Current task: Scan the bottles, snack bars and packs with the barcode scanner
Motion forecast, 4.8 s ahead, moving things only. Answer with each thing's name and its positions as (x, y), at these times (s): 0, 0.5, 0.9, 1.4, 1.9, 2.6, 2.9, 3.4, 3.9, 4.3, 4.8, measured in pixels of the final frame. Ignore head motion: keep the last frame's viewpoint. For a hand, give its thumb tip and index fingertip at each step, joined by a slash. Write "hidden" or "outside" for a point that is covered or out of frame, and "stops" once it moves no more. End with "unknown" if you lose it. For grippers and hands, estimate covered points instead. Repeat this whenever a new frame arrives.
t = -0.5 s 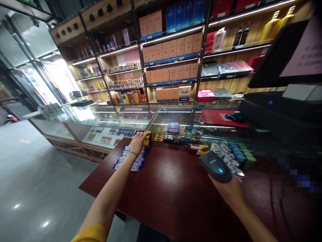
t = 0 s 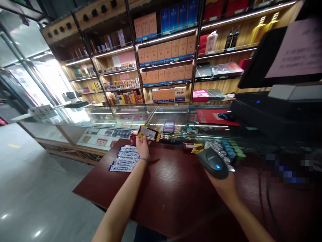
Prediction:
dark gray barcode scanner: (213, 163) (200, 165) (198, 166) (222, 159) (251, 158) (255, 159) (248, 159) (213, 162) (203, 165) (208, 164) (206, 162)
red and yellow snack bar: (149, 133) (164, 143) (163, 143) (169, 142) (192, 145) stops
red and yellow snack bar: hidden (139, 133) (139, 133) (139, 133) (139, 133) (139, 133) (139, 133) (139, 133) (141, 134) (141, 134) (162, 141)
left hand: (145, 135)/(144, 136) (162, 146)/(159, 142) (162, 145)/(160, 142) (168, 144)/(166, 142) (188, 149)/(190, 149) (195, 151)/(199, 151) (193, 151)/(198, 148) (152, 146)/(156, 140) (137, 141)/(141, 133) (137, 138)/(140, 134) (160, 145)/(159, 145)
right hand: (204, 168)/(210, 162) (199, 172)/(201, 158) (198, 174)/(197, 164) (212, 164)/(216, 161) (236, 158)/(238, 167) (237, 158)/(241, 169) (229, 159)/(233, 168) (204, 166)/(207, 167) (196, 170)/(199, 161) (199, 168)/(202, 164) (201, 169)/(204, 158)

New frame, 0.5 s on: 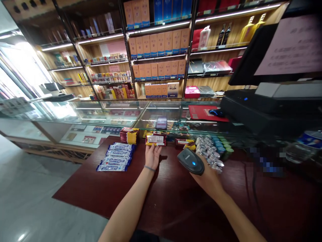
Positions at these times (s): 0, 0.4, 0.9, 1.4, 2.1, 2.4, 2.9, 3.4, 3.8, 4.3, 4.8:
dark gray barcode scanner: (191, 161) (190, 163) (213, 155) (239, 153) (243, 154) (236, 154) (204, 158) (194, 161) (199, 159) (197, 158) (186, 166)
red and yellow snack bar: (156, 140) (155, 140) (161, 138) (183, 141) stops
red and yellow snack bar: (130, 130) (130, 130) (130, 130) (130, 130) (130, 130) (130, 130) (130, 130) (132, 131) (131, 131) (154, 137) (154, 142)
left hand: (154, 143)/(151, 139) (153, 142)/(152, 139) (160, 141)/(158, 139) (180, 146)/(182, 145) (186, 147)/(191, 147) (185, 147)/(190, 144) (144, 143)/(147, 137) (127, 139)/(132, 130) (128, 136)/(130, 131) (152, 142)/(150, 142) (152, 145)/(152, 143)
right hand: (190, 168)/(192, 154) (190, 170)/(189, 160) (203, 160)/(207, 157) (225, 154)/(227, 162) (227, 153)/(230, 164) (219, 155)/(223, 163) (196, 162)/(198, 163) (188, 166)/(191, 157) (190, 165)/(194, 160) (192, 165)/(195, 154) (189, 173)/(188, 166)

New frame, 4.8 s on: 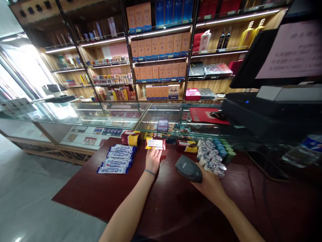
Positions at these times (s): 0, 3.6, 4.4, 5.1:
dark gray barcode scanner: (189, 169) hidden (190, 167) (232, 157)
red and yellow snack bar: (155, 144) (187, 142) (187, 142) hidden
red and yellow snack bar: (131, 133) (151, 138) (153, 142) (181, 138)
left hand: (154, 147)/(154, 145) (149, 141)/(147, 140) (153, 146)/(150, 143) (179, 145)/(181, 140)

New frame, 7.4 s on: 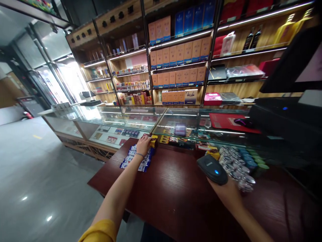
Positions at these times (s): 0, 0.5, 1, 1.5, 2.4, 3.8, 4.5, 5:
dark gray barcode scanner: (212, 169) (213, 172) (202, 174) (213, 170) hidden (211, 168) (217, 169) (210, 170)
red and yellow snack bar: (151, 137) (171, 142) (177, 148) (178, 145) (208, 147) stops
red and yellow snack bar: hidden (149, 137) (149, 137) (149, 137) (149, 137) (152, 137) (154, 139) (174, 148)
left hand: (149, 142)/(153, 138) (168, 144)/(169, 144) (176, 151)/(175, 147) (178, 150)/(175, 146) (207, 153)/(211, 152) (148, 145)/(153, 137) (156, 142)/(156, 139) (172, 150)/(171, 148)
right hand: (207, 176)/(210, 171) (210, 178)/(212, 172) (205, 182)/(206, 177) (212, 177)/(214, 169) unknown

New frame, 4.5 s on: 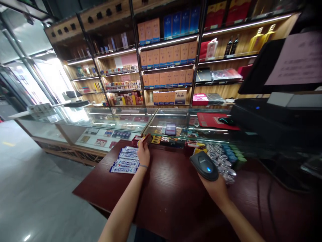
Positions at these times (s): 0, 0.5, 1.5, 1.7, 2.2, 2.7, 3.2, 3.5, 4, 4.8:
dark gray barcode scanner: (204, 165) (198, 166) (199, 166) (216, 162) (250, 160) (251, 160) (243, 160) (225, 159) (195, 163) (201, 165)
red and yellow snack bar: (145, 139) (165, 147) (167, 145) (171, 143) (196, 145) stops
red and yellow snack bar: hidden (141, 139) (141, 139) (141, 139) (141, 139) (141, 139) (141, 139) (141, 139) (142, 139) (154, 141)
left hand: (147, 143)/(147, 139) (163, 150)/(163, 147) (166, 149)/(163, 146) (170, 146)/(167, 145) (192, 150)/(196, 149) (197, 150)/(201, 148) (186, 150)/(190, 145) (158, 147)/(161, 142) (141, 146)/(144, 139) (151, 143)/(151, 142)
right hand: (197, 171)/(201, 163) (195, 173)/(197, 163) (198, 174)/(198, 164) (206, 169)/(208, 160) (235, 160)/(236, 167) (237, 160)/(238, 167) (229, 161)/(231, 168) (213, 163)/(216, 170) (191, 170)/(195, 163) (194, 170)/(199, 161)

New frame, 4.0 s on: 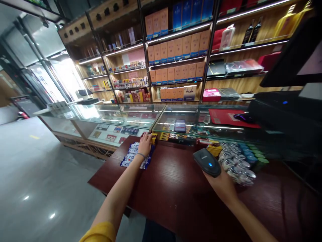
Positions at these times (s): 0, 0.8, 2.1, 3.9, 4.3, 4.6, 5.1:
dark gray barcode scanner: (207, 162) (214, 164) (211, 165) (261, 161) (222, 158) (205, 162) (205, 162)
red and yellow snack bar: (151, 135) (164, 137) (172, 142) (209, 142) stops
left hand: (149, 143)/(153, 135) (160, 140)/(160, 138) (171, 146)/(168, 144) (195, 146)/(201, 142) (159, 145)/(162, 140) (148, 144)/(151, 138) (151, 141)/(154, 139)
right hand: (203, 169)/(207, 162) (207, 170)/(212, 160) (211, 173)/(211, 163) (244, 161)/(246, 165) (212, 163)/(215, 159) (201, 169)/(206, 162) (202, 169)/(206, 162)

